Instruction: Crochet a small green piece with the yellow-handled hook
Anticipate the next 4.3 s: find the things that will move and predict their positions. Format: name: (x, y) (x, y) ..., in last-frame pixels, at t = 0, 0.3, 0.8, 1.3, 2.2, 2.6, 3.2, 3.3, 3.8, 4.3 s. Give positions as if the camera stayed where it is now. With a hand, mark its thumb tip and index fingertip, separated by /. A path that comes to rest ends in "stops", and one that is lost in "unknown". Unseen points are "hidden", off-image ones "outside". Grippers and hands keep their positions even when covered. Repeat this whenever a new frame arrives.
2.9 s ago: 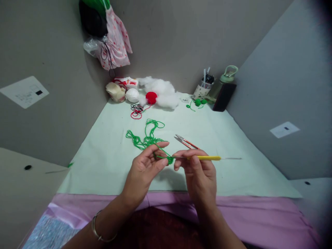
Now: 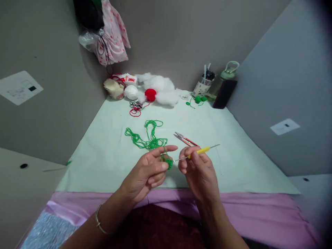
yellow-handled crochet hook: (199, 151) (201, 168) (187, 183) (201, 159) (205, 153) (210, 186) (198, 200) (204, 189) (190, 194) (209, 160)
left hand: (173, 165)/(177, 148) (174, 160)/(172, 145) (174, 156)/(172, 141) (176, 162)/(172, 144) (171, 159)/(167, 140) (171, 161)/(167, 143) (170, 157)/(166, 142) (169, 158)/(165, 141) (172, 158)/(165, 139) (172, 163)/(171, 143)
right hand: (193, 151)/(186, 156) (179, 163)/(172, 160) (176, 161)/(170, 157) (181, 156)/(177, 155) (191, 153)/(184, 156) (183, 170)/(175, 170) (176, 169)/(170, 169) (178, 169)/(170, 170) (175, 166)/(168, 161) (193, 160)/(186, 161)

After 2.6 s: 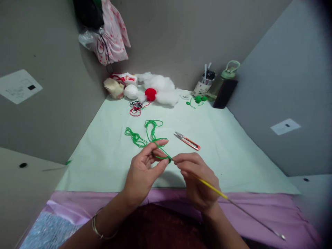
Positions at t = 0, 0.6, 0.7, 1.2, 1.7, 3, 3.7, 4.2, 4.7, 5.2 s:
yellow-handled crochet hook: (210, 186) (198, 200) (204, 189) (190, 194) (209, 160) (209, 156) (189, 198) (209, 160) (206, 169) (204, 160)
left hand: (170, 160)/(167, 143) (170, 157)/(166, 141) (169, 157)/(165, 141) (172, 158)/(165, 139) (172, 162)/(170, 143) (171, 159)/(170, 145) (175, 161)/(170, 142) (173, 157)/(171, 143) (170, 154)/(172, 144) (173, 159)/(169, 140)
right hand: (183, 170)/(175, 170) (176, 169)/(170, 169) (178, 169)/(170, 170) (174, 166)/(168, 161) (193, 160)/(186, 160) (191, 156)/(184, 158) (174, 167)/(166, 163) (191, 157)/(186, 158) (183, 160)/(178, 156) (184, 157)/(180, 155)

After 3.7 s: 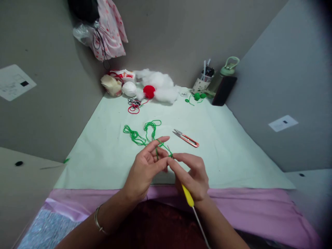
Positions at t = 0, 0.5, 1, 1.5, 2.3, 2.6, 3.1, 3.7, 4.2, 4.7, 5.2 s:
yellow-handled crochet hook: (187, 194) (208, 156) (204, 165) (202, 156) (210, 159) (212, 178) (210, 184) (211, 160) (189, 184) (201, 155) (211, 159)
green yarn crochet piece: (171, 156) (168, 156) (165, 151) (169, 156) (169, 159) (169, 158) (169, 156) (167, 156) (167, 155) (170, 156) (169, 158)
left hand: (173, 157)/(169, 139) (171, 154)/(169, 140) (168, 150)/(171, 141) (171, 155)/(167, 137) (170, 153)/(166, 136) (168, 152)/(164, 137) (171, 156)/(166, 138) (170, 153)/(167, 137) (172, 153)/(173, 141) (173, 159)/(170, 140) (168, 156)/(169, 143)
right hand: (172, 164)/(165, 160) (189, 154)/(184, 155) (182, 157)/(176, 153) (183, 154)/(178, 152) (190, 157)/(183, 158) (184, 165)/(176, 164) (182, 168)/(173, 165) (192, 156)/(184, 156) (174, 161)/(167, 157) (182, 152)/(178, 150) (191, 157)/(184, 157)

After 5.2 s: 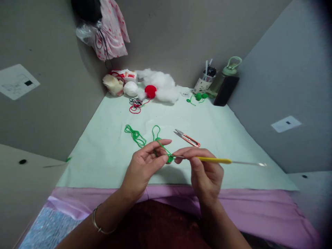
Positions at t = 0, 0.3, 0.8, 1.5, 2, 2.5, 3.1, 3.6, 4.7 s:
yellow-handled crochet hook: (213, 160) (209, 191) (208, 176) (191, 180) (202, 155) (209, 157) (188, 189) (202, 162) (202, 151)
green yarn crochet piece: (170, 158) (170, 158) (167, 155) (166, 152) (171, 156) (170, 159) (170, 155) (171, 157) (166, 158)
right hand: (192, 157)/(185, 157) (181, 169)/(173, 167) (183, 163)/(174, 157) (174, 160)/(170, 154) (184, 152)/(179, 150) (191, 155)/(184, 156) (175, 164)/(167, 159) (182, 156)/(177, 154) (188, 150)/(182, 151)

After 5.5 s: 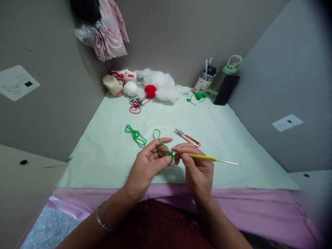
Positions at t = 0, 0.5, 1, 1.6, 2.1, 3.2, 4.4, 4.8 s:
yellow-handled crochet hook: (201, 157) (211, 155) (210, 157) (208, 158) (206, 158) (212, 161) (211, 161) (203, 160)
left hand: (174, 156)/(172, 140) (168, 150)/(168, 146) (169, 151)/(166, 151) (170, 151)/(167, 151) (169, 150)/(168, 152) (168, 154)/(169, 145) (169, 154)/(168, 140) (174, 155)/(172, 140)
right hand: (181, 153)/(177, 152) (193, 151)/(186, 149) (190, 153)/(184, 151) (188, 154)/(183, 154) (187, 155)/(181, 155) (191, 158)/(184, 159) (192, 157)/(185, 156) (182, 155)/(175, 153)

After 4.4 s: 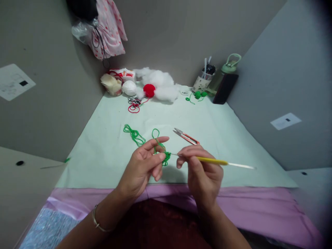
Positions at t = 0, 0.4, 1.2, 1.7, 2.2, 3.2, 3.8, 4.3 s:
yellow-handled crochet hook: (210, 160) (202, 159) (200, 155) (205, 149) (209, 177) (205, 161) (201, 149) (212, 163)
left hand: (168, 153)/(167, 139) (173, 155)/(171, 139) (171, 155)/(169, 141) (169, 155)/(170, 146) (170, 157)/(170, 145) (167, 151)/(169, 142) (169, 156)/(170, 144) (168, 155)/(169, 146)
right hand: (191, 156)/(184, 156) (181, 154)/(174, 153) (182, 151)/(176, 151) (191, 150)/(183, 153) (180, 164)/(171, 161) (183, 155)/(177, 151) (188, 149)/(180, 151) (190, 159)/(181, 160)

